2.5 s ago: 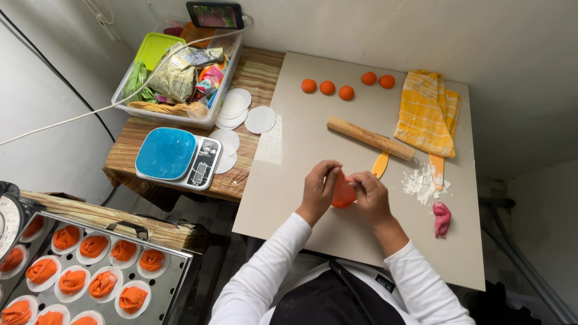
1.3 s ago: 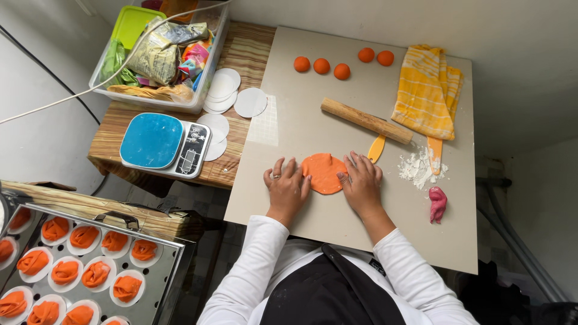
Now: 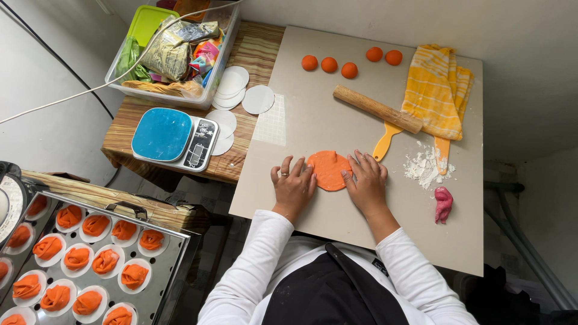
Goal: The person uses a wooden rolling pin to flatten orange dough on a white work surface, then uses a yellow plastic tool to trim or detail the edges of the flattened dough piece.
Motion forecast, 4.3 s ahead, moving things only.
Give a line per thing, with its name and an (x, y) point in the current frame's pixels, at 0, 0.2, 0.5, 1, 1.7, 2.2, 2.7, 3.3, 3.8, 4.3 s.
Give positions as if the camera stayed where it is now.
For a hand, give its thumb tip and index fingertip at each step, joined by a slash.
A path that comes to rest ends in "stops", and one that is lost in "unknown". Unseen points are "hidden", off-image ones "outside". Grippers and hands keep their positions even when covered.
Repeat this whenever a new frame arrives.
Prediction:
left hand: (314, 174)/(311, 168) (318, 176)/(311, 166) (324, 180)/(314, 164) (324, 179)/(313, 162) (327, 182)/(314, 160) (331, 189)/(327, 163) (331, 179)/(322, 151) (332, 179)/(325, 152) (333, 181)/(323, 154) (335, 182)/(324, 158)
right hand: (342, 171)/(349, 158) (341, 170)/(348, 158) (341, 171)/(348, 158) (343, 169)/(348, 157) (343, 171)/(349, 157) (328, 185)/(330, 165) (332, 184)/(339, 160) (334, 181)/(339, 161) (333, 182)/(338, 161) (336, 177)/(349, 154)

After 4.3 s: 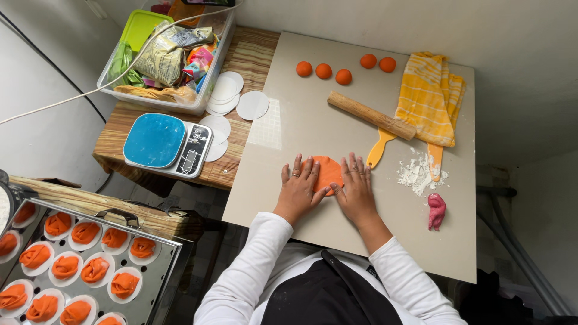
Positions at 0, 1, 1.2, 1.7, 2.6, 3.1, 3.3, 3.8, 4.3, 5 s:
left hand: (329, 189)/(318, 164) (326, 187)/(313, 161) (327, 186)/(312, 161) (328, 187)/(315, 159) (327, 188)/(315, 159) (324, 184)/(309, 157) (318, 185)/(300, 152) (312, 185)/(297, 153) (314, 185)/(298, 153) (328, 191)/(314, 163)
right hand: (330, 183)/(343, 160) (329, 185)/(337, 165) (329, 184)/(338, 163) (330, 185)/(340, 163) (355, 176)/(380, 157) (353, 182)/(371, 158) (310, 202)/(312, 174) (308, 208)/(309, 182) (308, 195)/(317, 166) (318, 189)/(325, 163)

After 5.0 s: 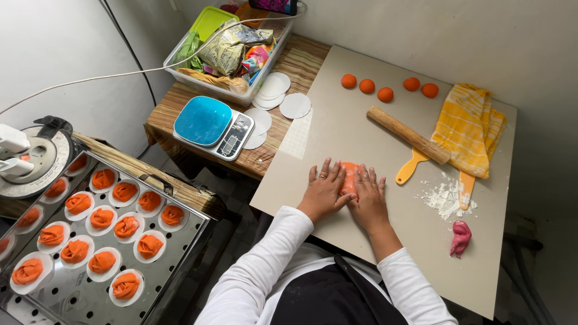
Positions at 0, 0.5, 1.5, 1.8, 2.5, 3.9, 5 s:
left hand: (355, 196)/(345, 169) (359, 199)/(348, 167) (358, 200)/(346, 172) (359, 201)/(348, 169) (357, 200)/(346, 167) (352, 193)/(337, 164) (327, 180)/(318, 152)
right hand: (345, 194)/(355, 171) (344, 192)/(354, 170) (344, 194)/(354, 172) (345, 192)/(357, 170) (346, 193)/(358, 171) (402, 183)/(432, 180) (321, 216)/(326, 189)

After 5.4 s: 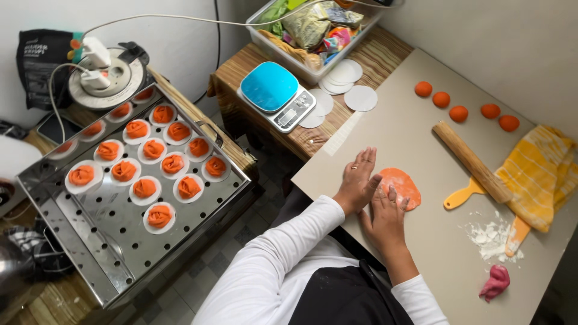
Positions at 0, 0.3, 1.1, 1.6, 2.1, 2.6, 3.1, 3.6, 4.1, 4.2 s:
flattened orange dough: (397, 187) (398, 185) (403, 190) (403, 187) (401, 188) (406, 188) (398, 183) (412, 183) (417, 185) (417, 185)
left hand: (382, 179)/(375, 150) (381, 179)/(374, 150) (382, 184)/(377, 155) (384, 183)/(379, 154) (380, 178)/(377, 151) (398, 213)/(400, 176) (389, 178)/(385, 153) (379, 173)/(380, 150) (378, 168)/(381, 146) (378, 168)/(381, 145)
right hand: (358, 213)/(370, 189) (364, 205)/(379, 180) (366, 202)/(384, 178) (364, 201)/(375, 176) (417, 168)/(441, 155) (461, 191)/(498, 191) (390, 198)/(411, 177) (357, 208)/(373, 182) (437, 198)/(441, 191) (462, 179)/(480, 164)

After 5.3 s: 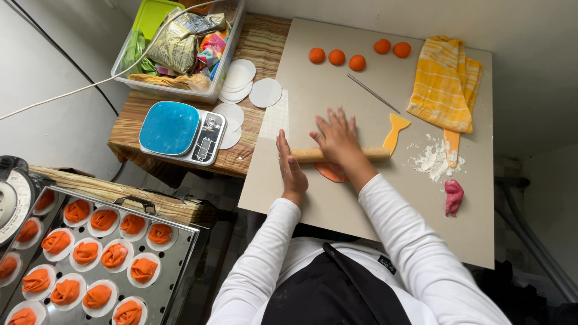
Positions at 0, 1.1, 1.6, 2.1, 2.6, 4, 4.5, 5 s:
wooden rolling pin: (340, 154) (339, 171) (338, 151) (338, 142) (337, 139) (340, 142) (340, 130) (330, 114)
left hand: (287, 160)/(281, 131) (257, 170)/(253, 145) (271, 167)/(262, 140) (274, 166)/(265, 138) (278, 162)/(268, 134) (276, 160)/(268, 133) (281, 160)/(267, 134) (275, 160)/(266, 134)
right hand: (310, 132)/(317, 119) (310, 165)/(323, 140) (315, 122)/(328, 106) (320, 103)/(322, 101) (319, 108)/(321, 107) (322, 137)/(335, 121) (339, 142)/(344, 120) (326, 120)/(322, 96)

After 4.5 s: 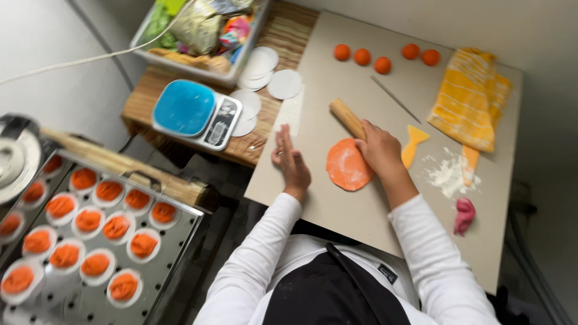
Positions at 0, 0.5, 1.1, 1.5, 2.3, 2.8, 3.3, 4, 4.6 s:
wooden rolling pin: (359, 132) (353, 113) (356, 102) stops
yellow plastic scraper: (412, 145) (412, 145) (412, 145) (412, 145) (412, 145) (392, 166) (411, 176) (455, 207) (503, 241)
left hand: (297, 154)/(285, 126) (292, 154)/(285, 127) (300, 154)/(290, 127) (298, 152)/(289, 125) (348, 181)/(333, 149) stops
right hand: (356, 144)/(364, 121) (346, 120)/(345, 94) (321, 161)/(335, 136) (317, 173)/(330, 147) (383, 175)/(394, 160) (392, 177)/(401, 173) (408, 183)/(417, 180) (472, 200)/(477, 201) (556, 243)/(508, 236)

